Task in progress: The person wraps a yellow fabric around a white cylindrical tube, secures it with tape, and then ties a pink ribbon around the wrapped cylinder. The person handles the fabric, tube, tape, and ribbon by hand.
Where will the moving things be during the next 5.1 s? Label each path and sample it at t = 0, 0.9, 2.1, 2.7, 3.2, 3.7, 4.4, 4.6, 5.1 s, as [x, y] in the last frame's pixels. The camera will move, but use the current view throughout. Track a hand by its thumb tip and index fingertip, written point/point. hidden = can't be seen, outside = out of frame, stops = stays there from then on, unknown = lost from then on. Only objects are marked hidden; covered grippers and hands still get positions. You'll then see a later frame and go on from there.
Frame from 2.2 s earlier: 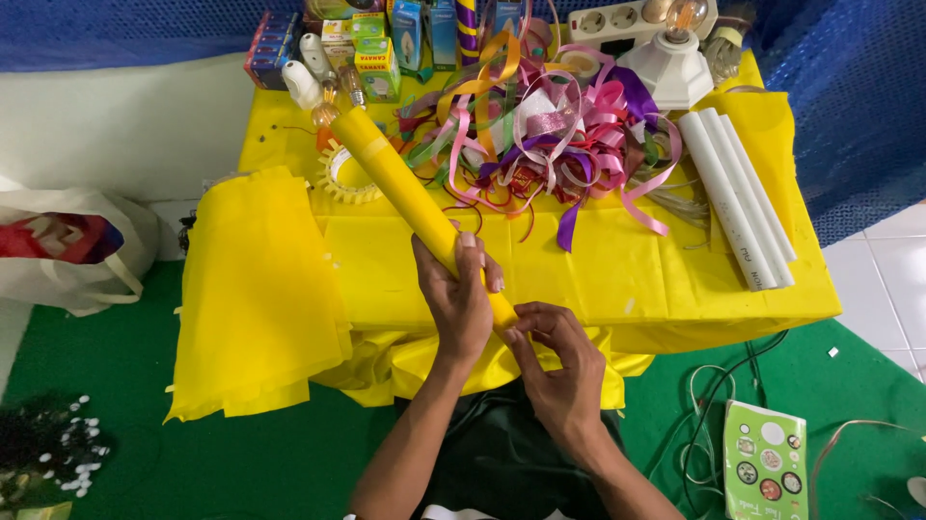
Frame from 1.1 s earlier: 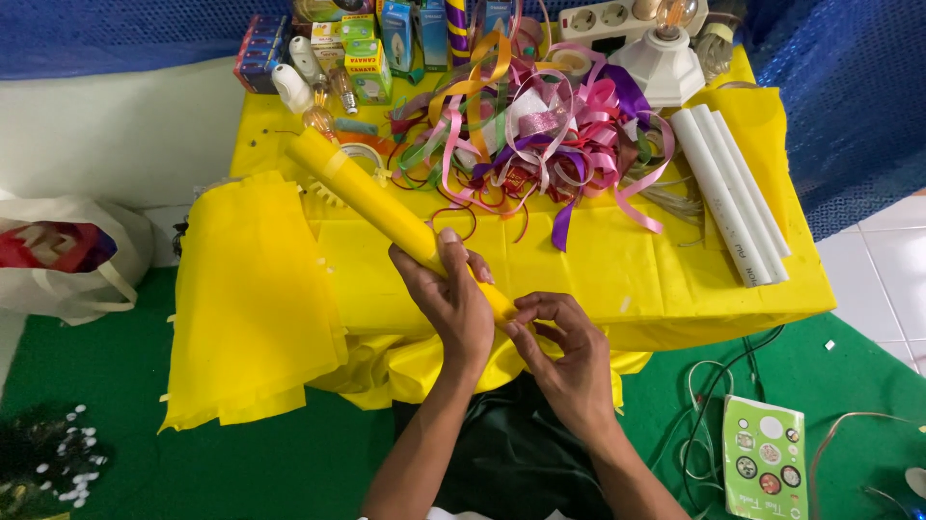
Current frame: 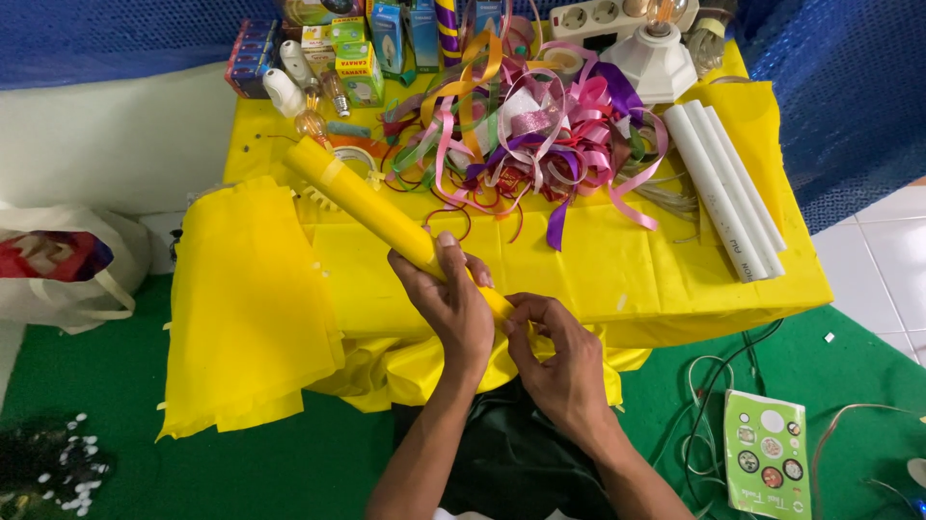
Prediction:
tube wrapped in yellow fabric: [408, 238] [400, 249] [429, 249] [434, 240] [518, 270] [516, 292] [516, 305] [512, 314] [513, 324]
left hand: [444, 237]/[428, 232] [436, 244]/[426, 248] [453, 242]/[441, 240] [469, 239]/[457, 231] [537, 296]/[534, 287] [553, 316]/[552, 305] [515, 308]/[533, 291] [469, 293]/[535, 297] [482, 298]/[528, 273]
right hand: [516, 327]/[518, 320] [515, 309]/[526, 304] [502, 329]/[520, 292] [516, 320]/[513, 303] [523, 257]/[533, 206] [515, 299]/[526, 243] [532, 277]/[535, 248] [533, 285]/[532, 247] [527, 300]/[527, 265]

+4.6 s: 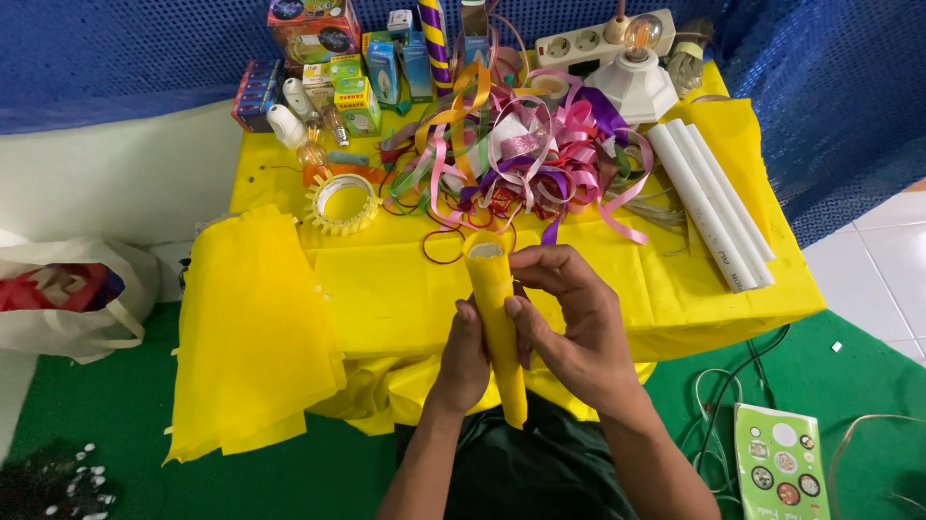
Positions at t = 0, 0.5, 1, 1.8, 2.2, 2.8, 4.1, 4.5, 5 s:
tube wrapped in yellow fabric: [501, 326] [500, 335] [507, 342] [505, 343] [506, 346] [495, 350] [492, 357] [472, 328] [482, 297]
left hand: [460, 307]/[525, 310] [471, 311]/[515, 287] [488, 313]/[525, 287] [495, 317]/[516, 275] [508, 314]/[517, 313] [487, 303]/[511, 326] [470, 272]/[498, 320] [451, 243]/[452, 262] [516, 270]/[496, 309]
right hand: [517, 297]/[514, 261] [511, 311]/[509, 278] [529, 292]/[519, 289] [511, 305]/[512, 307] [512, 300]/[508, 301] [478, 311]/[472, 285] [504, 281]/[482, 267] [501, 353]/[488, 320] [502, 348]/[485, 329]

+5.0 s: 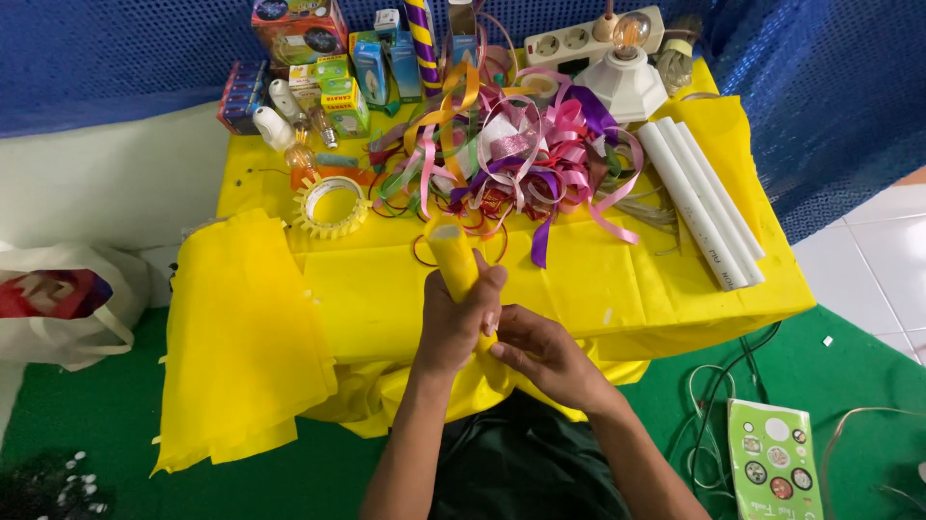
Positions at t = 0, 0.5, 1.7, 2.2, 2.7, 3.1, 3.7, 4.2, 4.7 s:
tube wrapped in yellow fabric: [472, 296] [498, 346] [381, 280] [380, 286] [392, 288] [443, 273] [488, 311] [488, 312] [469, 324]
left hand: [505, 269]/[486, 309] [542, 345]/[496, 342] [291, 227]/[318, 259] [291, 242]/[322, 273] [302, 251]/[333, 278] [350, 240]/[385, 254] [569, 329]/[557, 272] [560, 301]/[539, 280] [569, 316]/[531, 284]
right hand: [493, 348]/[476, 329] [555, 389]/[569, 370] [498, 337]/[507, 319] [508, 327]/[508, 306] [516, 318]/[531, 306] [561, 291]/[558, 283] [576, 323]/[600, 323] [591, 288]/[595, 283] [568, 301]/[572, 309]

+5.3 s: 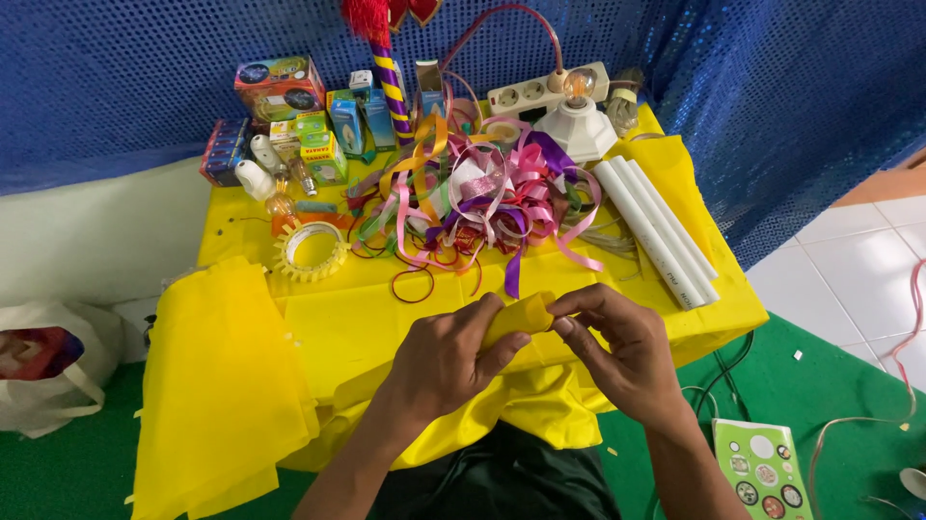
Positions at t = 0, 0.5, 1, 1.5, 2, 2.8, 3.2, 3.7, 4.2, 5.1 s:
tube wrapped in yellow fabric: [451, 351] [445, 352] [466, 345] [478, 345] [479, 347] [472, 339] [466, 338] [459, 337] [453, 338] [432, 332]
left hand: [528, 340]/[505, 320] [519, 341]/[509, 314] [527, 328]/[527, 326] [524, 342]/[515, 337] [519, 341]/[501, 357] [531, 319]/[498, 351] [526, 306]/[511, 340] [528, 301]/[506, 328] [530, 286]/[514, 303] [499, 219]/[503, 305]
right hand: [562, 321]/[546, 304] [535, 336]/[535, 336] [525, 341]/[531, 328] [531, 364]/[529, 346] [519, 355]/[518, 350] [522, 342]/[520, 330] [522, 334]/[537, 305] [519, 317]/[520, 311] [521, 295]/[515, 298] [524, 293]/[540, 258]

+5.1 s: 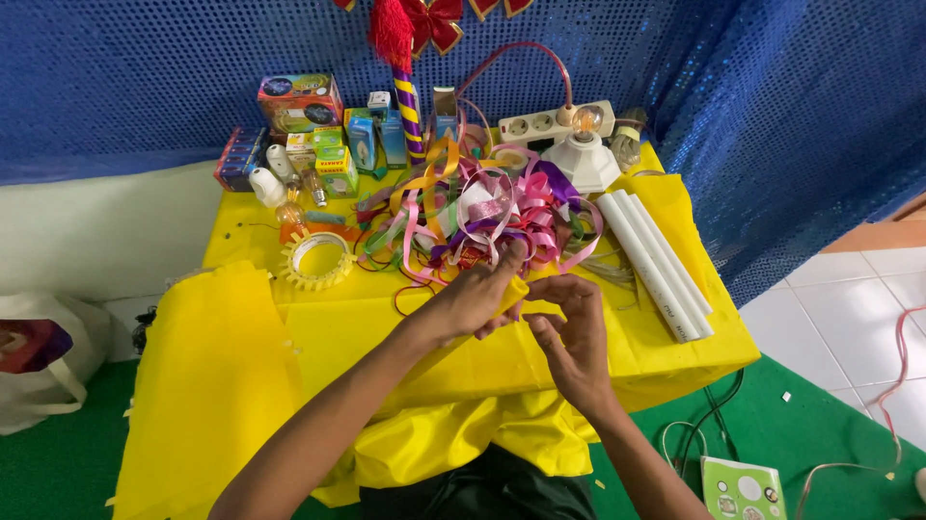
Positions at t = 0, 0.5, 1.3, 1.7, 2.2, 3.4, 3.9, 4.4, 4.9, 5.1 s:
tube wrapped in yellow fabric: [446, 347] [412, 286] [446, 331] [432, 327] [410, 317] [408, 304] [416, 293] [387, 288] [358, 285] [341, 284]
pink satin ribbon: [561, 266] [561, 266] [561, 266] [561, 266] [569, 265] [553, 84] [481, 222] [508, 187] [497, 175] [485, 179]
left hand: [519, 242]/[515, 325] [276, 194]/[364, 213] [332, 317]/[377, 302] [359, 299]/[377, 301] [344, 289]/[360, 299] [362, 253]/[369, 248] [403, 240]/[400, 232] [363, 236]/[356, 238] [325, 240]/[316, 243] [303, 243]/[296, 242]
right hand: [535, 315]/[552, 282] [505, 350]/[501, 309] [474, 349]/[469, 375] [464, 390]/[442, 376] [604, 272]/[595, 265] [536, 69]/[537, 65] [447, 212]/[442, 206] [516, 144]/[536, 171] [574, 93]/[578, 118] [608, 91]/[605, 115]

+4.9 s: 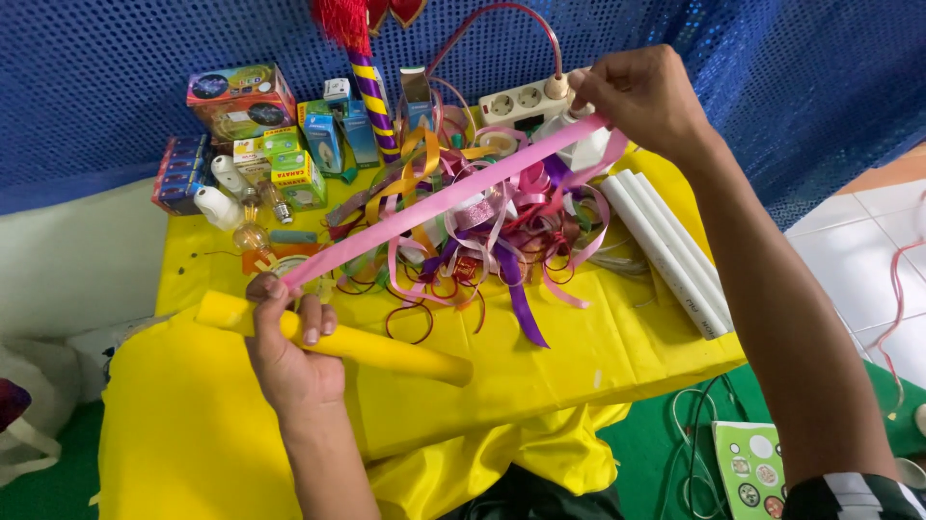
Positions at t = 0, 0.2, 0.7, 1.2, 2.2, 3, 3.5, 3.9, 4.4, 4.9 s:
tube wrapped in yellow fabric: [336, 339] [316, 339] [304, 344] [353, 380] [435, 428] [433, 410] [407, 415] [401, 424] stops
pink satin ribbon: [485, 179] [470, 184] [524, 215] [527, 332] [514, 399] [500, 427] [497, 447] [498, 452] stops
left hand: [287, 292]/[276, 297] [260, 297]/[252, 297] [245, 305]/[241, 304] [377, 338]/[380, 311] [467, 356]/[471, 332] [496, 369]/[505, 372] [516, 369]/[477, 378] [515, 383]/[480, 389] stops
right hand: [571, 75]/[577, 104] [611, 68]/[607, 95] [711, 121]/[696, 131] [716, 251]/[721, 215] [532, 359]/[530, 353] [516, 368]/[521, 343] [523, 357]/[527, 357] [526, 368]/[529, 365] [521, 369]/[523, 368] [525, 369]/[528, 372]

